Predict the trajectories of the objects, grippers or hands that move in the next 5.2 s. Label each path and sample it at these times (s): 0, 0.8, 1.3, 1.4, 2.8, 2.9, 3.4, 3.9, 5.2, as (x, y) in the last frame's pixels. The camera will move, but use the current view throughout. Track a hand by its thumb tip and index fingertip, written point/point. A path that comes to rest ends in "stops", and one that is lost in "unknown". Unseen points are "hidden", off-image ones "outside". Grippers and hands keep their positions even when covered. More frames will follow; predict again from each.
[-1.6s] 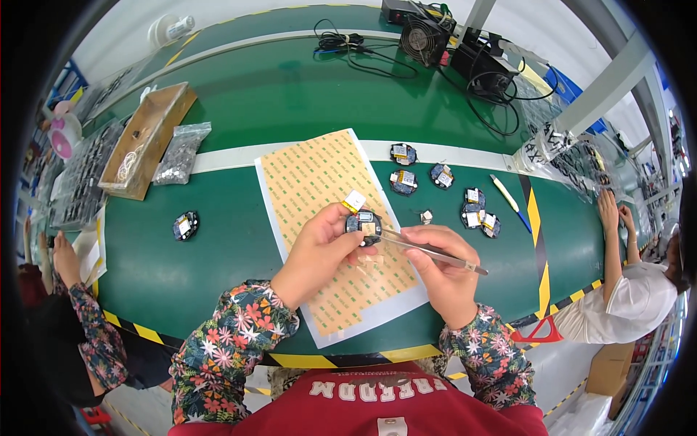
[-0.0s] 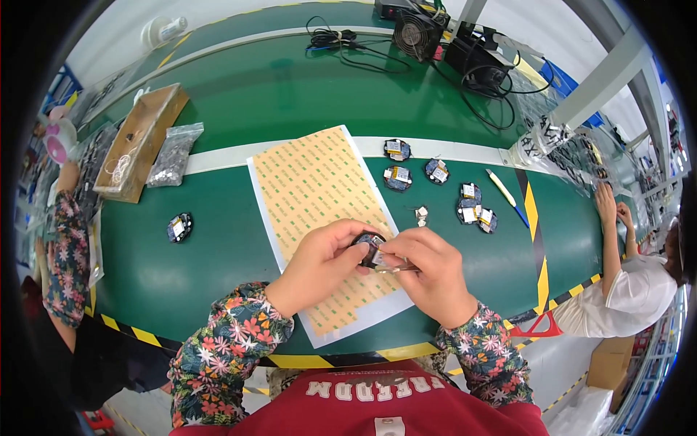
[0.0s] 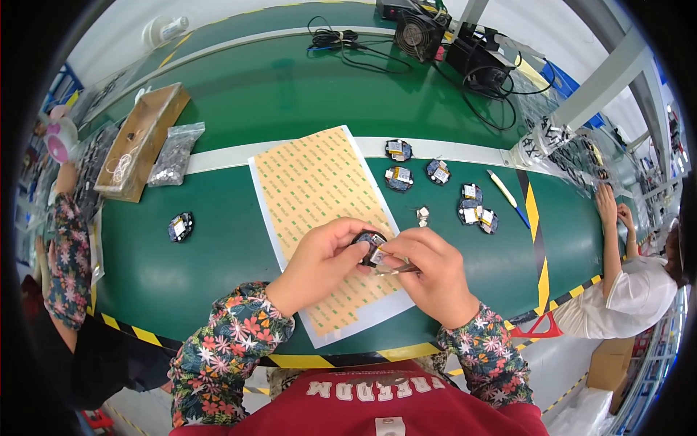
metal tweezers: (396, 270) (372, 292) (377, 287) (377, 286) (424, 259) (428, 257) (410, 253) (414, 248) (388, 265)
left hand: (372, 248)/(384, 233) (363, 253)/(367, 238) (369, 257)/(383, 238) (372, 255)/(384, 235) (375, 250)/(386, 236) (377, 252)/(388, 237) (379, 256)/(389, 235) (385, 264)/(393, 242) (373, 262)/(377, 245)
right hand: (400, 262)/(393, 247) (387, 275)/(386, 253) (391, 269)/(393, 249) (392, 268)/(395, 249) (387, 264)/(391, 251) (393, 258)/(400, 243) (390, 251)/(398, 248) (388, 258)/(401, 260) (391, 250)/(390, 244)

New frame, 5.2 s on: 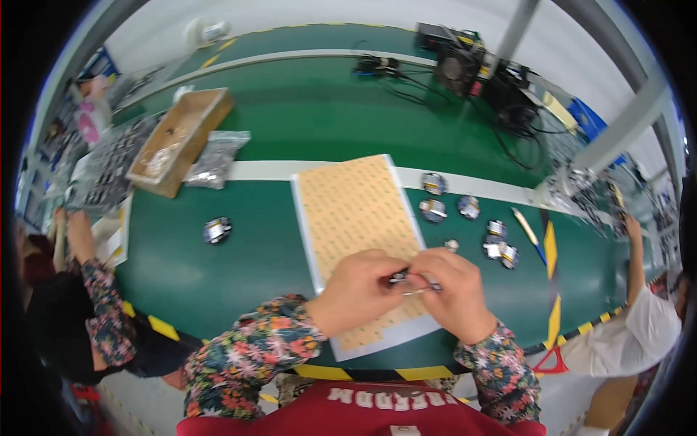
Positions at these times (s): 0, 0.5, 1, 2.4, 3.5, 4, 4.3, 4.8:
metal tweezers: (419, 290) (428, 265) (441, 252) (426, 250) (424, 252) (427, 250) (423, 252) (422, 263)
round black circuit module with battery: (396, 278) (394, 264) (401, 267) (394, 257) (393, 265) (393, 269) (386, 273) (319, 251)
left hand: (405, 286)/(411, 270) (398, 274)/(401, 259) (404, 276)/(409, 257) (391, 267)/(388, 245) (389, 271)/(390, 251) (390, 269)/(396, 256) (381, 266)/(384, 258) (328, 249)/(333, 234)
right hand: (424, 276)/(424, 271) (424, 274)/(429, 270) (422, 266)/(424, 257) (403, 269)/(409, 264) (403, 268)/(408, 268) (409, 265)/(408, 270) (405, 267)/(405, 273) (405, 279)/(403, 277)

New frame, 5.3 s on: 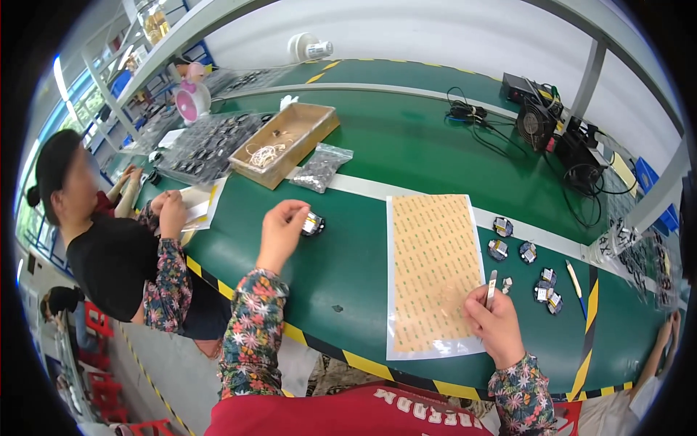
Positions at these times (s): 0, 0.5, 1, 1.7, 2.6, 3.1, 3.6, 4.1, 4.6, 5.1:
metal tweezers: (491, 292) (494, 291) (575, 271) (515, 245) (480, 289) (482, 293) (472, 296) (500, 283) (523, 270) (534, 270)
round black circuit module with battery: (298, 218) (304, 218) (288, 220) (267, 223) stops
round black circuit module with battery: (498, 250) (498, 250) (498, 250) (500, 246) (456, 274) (450, 288) (452, 284) (463, 277) (448, 269) (448, 270)
left hand: (310, 209)/(311, 208) (322, 220)/(318, 201) (311, 223)/(310, 200) (444, 267)/(452, 249) (463, 282)/(470, 267) (466, 292)/(469, 283) (467, 294)/(469, 285) (469, 277)/(475, 270) (446, 272)/(452, 266) (449, 274)/(455, 268)
right hand: (473, 302)/(476, 305) (476, 301)/(478, 303) (562, 267)/(561, 271) (509, 257)/(519, 250) (467, 293)/(483, 261) (485, 294)/(481, 285) (485, 284)/(483, 281) (504, 288)/(504, 288) (521, 281)/(524, 283) (529, 276)/(532, 272)

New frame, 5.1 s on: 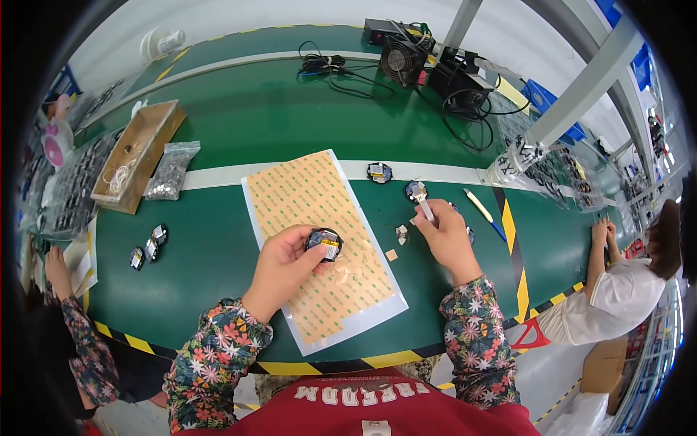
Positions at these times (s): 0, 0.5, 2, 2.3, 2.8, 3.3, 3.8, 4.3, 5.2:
metal tweezers: (427, 210) (416, 210) (377, 239) (370, 249) (368, 256) (367, 261) (391, 243) (373, 267) (393, 240)
round black circuit module with battery: (323, 244) (323, 245) (335, 259) (341, 267) (338, 267) (338, 268) (339, 273) (338, 271) (340, 266)
left hand: (328, 247)/(333, 238) (329, 248)/(332, 237) (340, 264)/(345, 245) (345, 275)/(346, 258) (344, 272)/(347, 255) (343, 274)/(346, 259) stops
right hand: (423, 218)/(426, 213) (418, 222)/(424, 218) (365, 248)/(364, 237) (358, 261)/(359, 251) (368, 260)/(368, 250) (372, 259)/(371, 252) (372, 257)/(372, 252) (369, 266)/(365, 257) (374, 257)/(373, 258)

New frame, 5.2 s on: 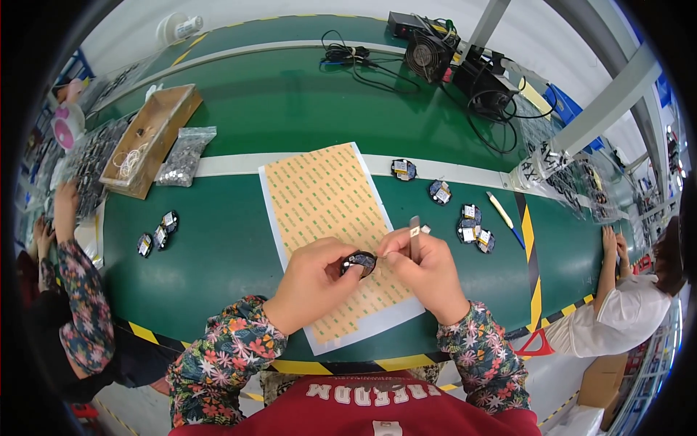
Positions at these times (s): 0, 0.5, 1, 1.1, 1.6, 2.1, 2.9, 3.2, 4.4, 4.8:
metal tweezers: (415, 240) (423, 232) (430, 226) (440, 224) (455, 218) (408, 239) (414, 210) (403, 225) (398, 229) (403, 248)
round black circuit module with battery: (358, 264) (356, 262) (352, 257) (353, 254) (336, 239) (338, 242) (329, 244) (333, 240) (338, 251) (360, 270)
left hand: (361, 272)/(365, 260) (362, 271)/(366, 256) (357, 260)/(361, 251) (355, 259)/(361, 250) (337, 240)/(343, 233) (340, 244)/(345, 235) (332, 247)/(336, 239) (336, 244)/(340, 240) (340, 256)/(345, 244) (364, 277)/(370, 260)
right hand: (394, 256)/(394, 257) (401, 249)/(397, 250) (405, 248)/(403, 248) (412, 245)/(409, 245) (449, 227)/(450, 226) (429, 242)/(427, 236) (427, 223)/(428, 224) (420, 240)/(423, 238) (420, 243)/(417, 231) (391, 255)/(397, 251)

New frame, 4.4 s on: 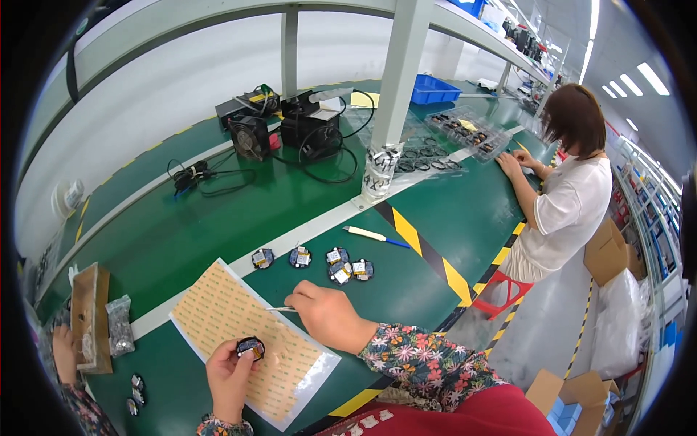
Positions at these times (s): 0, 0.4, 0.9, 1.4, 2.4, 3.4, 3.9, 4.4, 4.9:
metal tweezers: (282, 310) (292, 322) (282, 305) hidden hidden (297, 281) (289, 309) (287, 323) (299, 316)
round black circuit module with battery: (251, 349) (274, 355) (256, 354) (206, 315) (201, 317) (256, 336) (278, 349) (277, 346) (283, 342)
left hand: (254, 352)/(253, 341) (278, 359)/(277, 344) (259, 361)/(255, 347) (213, 322)/(203, 309) (207, 322)/(197, 310) (256, 338)/(253, 323) (279, 354)/(275, 338) (281, 353)/(275, 339) (280, 344)/(280, 332)
right hand: (307, 310)/(298, 303) (286, 333)/(290, 327) (287, 316)/(292, 311) (281, 328)/(285, 322) (305, 281)/(313, 282) (309, 294)/(314, 292) (288, 317)/(297, 316) (285, 339)/(299, 339) (298, 333)/(299, 335)

